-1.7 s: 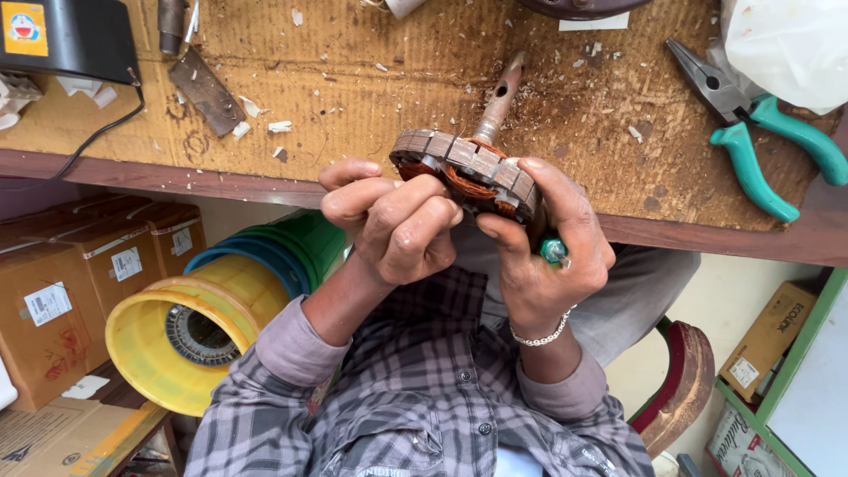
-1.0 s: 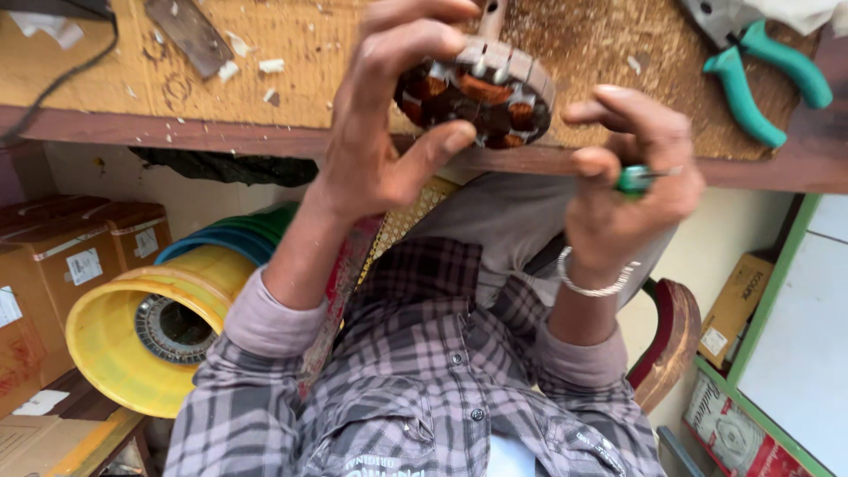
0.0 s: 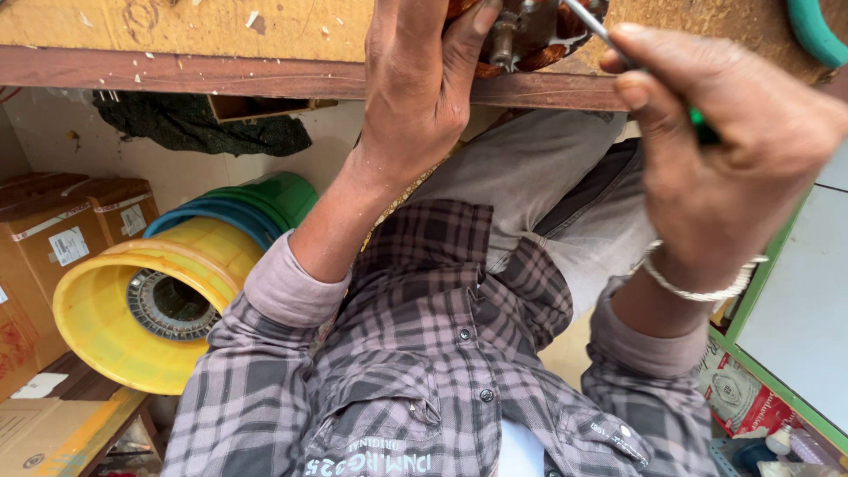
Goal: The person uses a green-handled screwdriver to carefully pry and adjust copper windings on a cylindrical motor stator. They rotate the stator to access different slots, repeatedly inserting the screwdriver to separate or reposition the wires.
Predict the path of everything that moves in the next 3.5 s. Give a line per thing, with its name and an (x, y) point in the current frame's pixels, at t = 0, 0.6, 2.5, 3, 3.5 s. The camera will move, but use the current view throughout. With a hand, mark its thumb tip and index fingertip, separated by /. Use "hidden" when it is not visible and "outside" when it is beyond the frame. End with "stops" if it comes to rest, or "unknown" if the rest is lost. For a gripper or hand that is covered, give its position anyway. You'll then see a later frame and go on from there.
green-handled screwdriver: (662, 87) (688, 81) (604, 145) hidden hidden
right hand: (632, 89)/(638, 45) (670, 68)/(667, 31) (588, 138)/(608, 100) (699, 41)/(727, 40) (652, 56)/(689, 49)

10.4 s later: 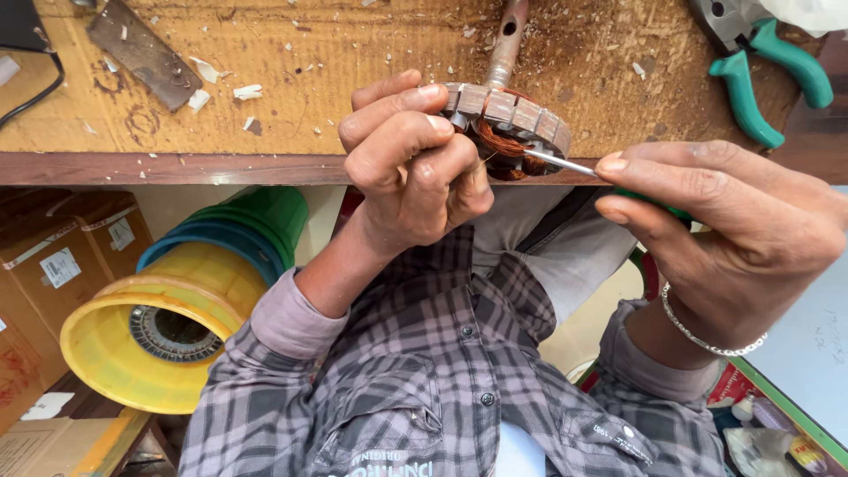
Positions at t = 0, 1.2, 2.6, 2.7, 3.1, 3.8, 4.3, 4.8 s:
motor stator with copper windings: (493, 126) (500, 139) (526, 170) (527, 173) (527, 175) (525, 167) (517, 158) (516, 160)
green-handled screwdriver: (623, 188) (572, 234) (685, 239) (696, 243) (667, 266) (607, 233) (589, 228) (610, 217)
left hand: (480, 146)/(462, 155) (493, 161)/(473, 164) (516, 177)/(496, 167) (518, 182)/(498, 169) (512, 173)/(503, 171) (507, 165)/(496, 160) (506, 152)/(495, 156) (492, 153)/(496, 156)
right hand: (592, 190)/(622, 147) (555, 239)/(570, 188) (682, 272)/(682, 219) (694, 277)/(690, 218) (671, 310)/(663, 233) (575, 239)/(608, 206) (567, 231)/(590, 202) (579, 224)/(611, 194)

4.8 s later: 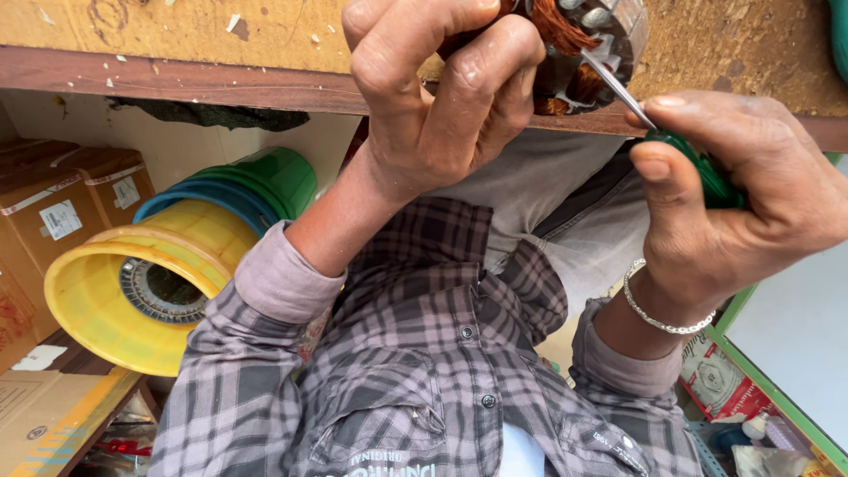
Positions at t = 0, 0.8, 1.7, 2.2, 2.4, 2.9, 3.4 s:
motor stator with copper windings: (559, 40) (558, 41) (553, 42) (545, 42) (556, 39) (544, 59) (534, 67)
green-handled screwdriver: (666, 139) (658, 131) (656, 136) (636, 139) (669, 142) (655, 139) (621, 160)
left hand: (527, 32)/(533, 33) (518, 36)/(524, 30) (515, 42)/(525, 33) (500, 45)/(520, 27) (504, 47)/(523, 15) (499, 60)/(523, 35) (495, 68)/(514, 38)
right hand: (625, 146)/(669, 112) (636, 153)/(671, 111) (634, 146)/(662, 113) (607, 135)/(643, 111) (641, 158)/(675, 110) (642, 159)/(666, 108) (610, 155)/(634, 123)

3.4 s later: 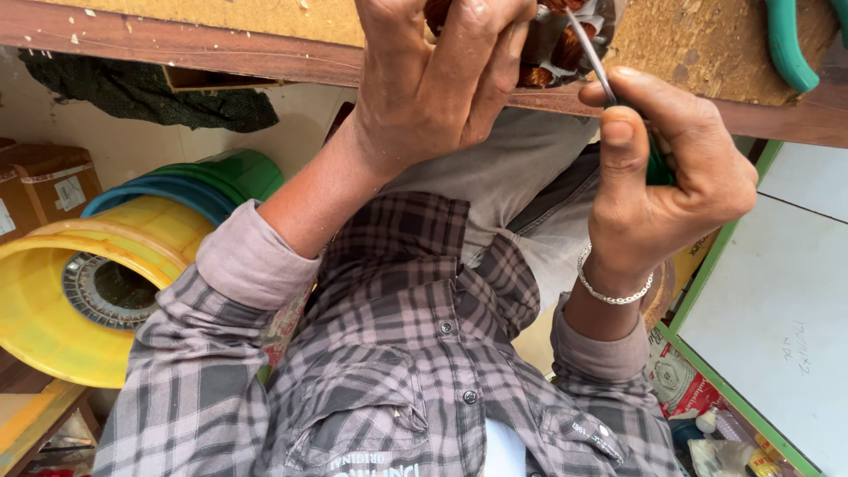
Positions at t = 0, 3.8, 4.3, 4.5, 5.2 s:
motor stator with copper windings: (539, 27) (565, 28) stops
green-handled screwdriver: (620, 113) (754, 72) (668, 77) (664, 79) (674, 84)
right hand: (614, 102)/(628, 82) (780, 102)/(758, 46) (701, 84)/(684, 65) (692, 76)/(676, 63) (680, 105)/(681, 80)

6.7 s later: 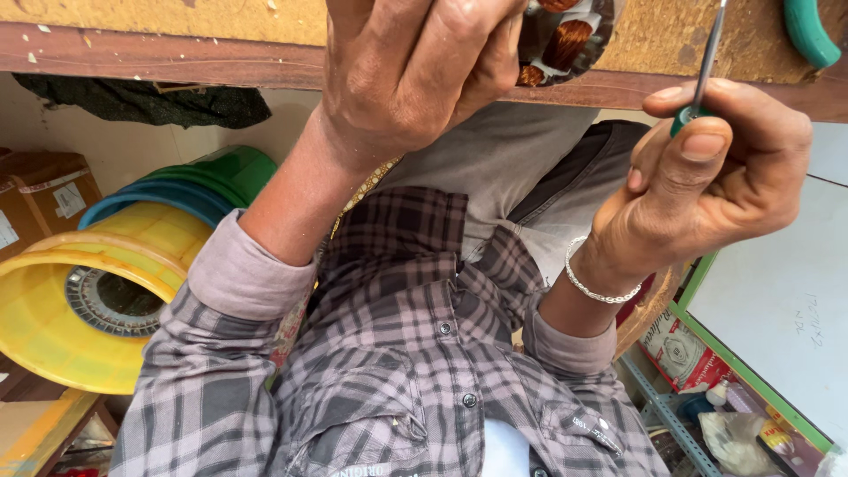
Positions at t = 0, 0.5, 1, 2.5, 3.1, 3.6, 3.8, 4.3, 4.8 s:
motor stator with copper windings: (543, 29) (544, 29) (543, 32) outside outside outside outside outside outside
green-handled screwdriver: (689, 119) (714, 123) (725, 130) (837, 199) (770, 59) outside outside outside (596, 67)
left hand: (470, 16)/outside (478, 15)/outside (486, 13)/outside (452, 42)/(428, 27) outside outside outside outside outside
right hand: (710, 146)/(718, 98) (756, 158)/(749, 101) (759, 170)/(751, 112) outside/(798, 197) (715, 61)/(726, 32) outside outside outside outside/(607, 0)

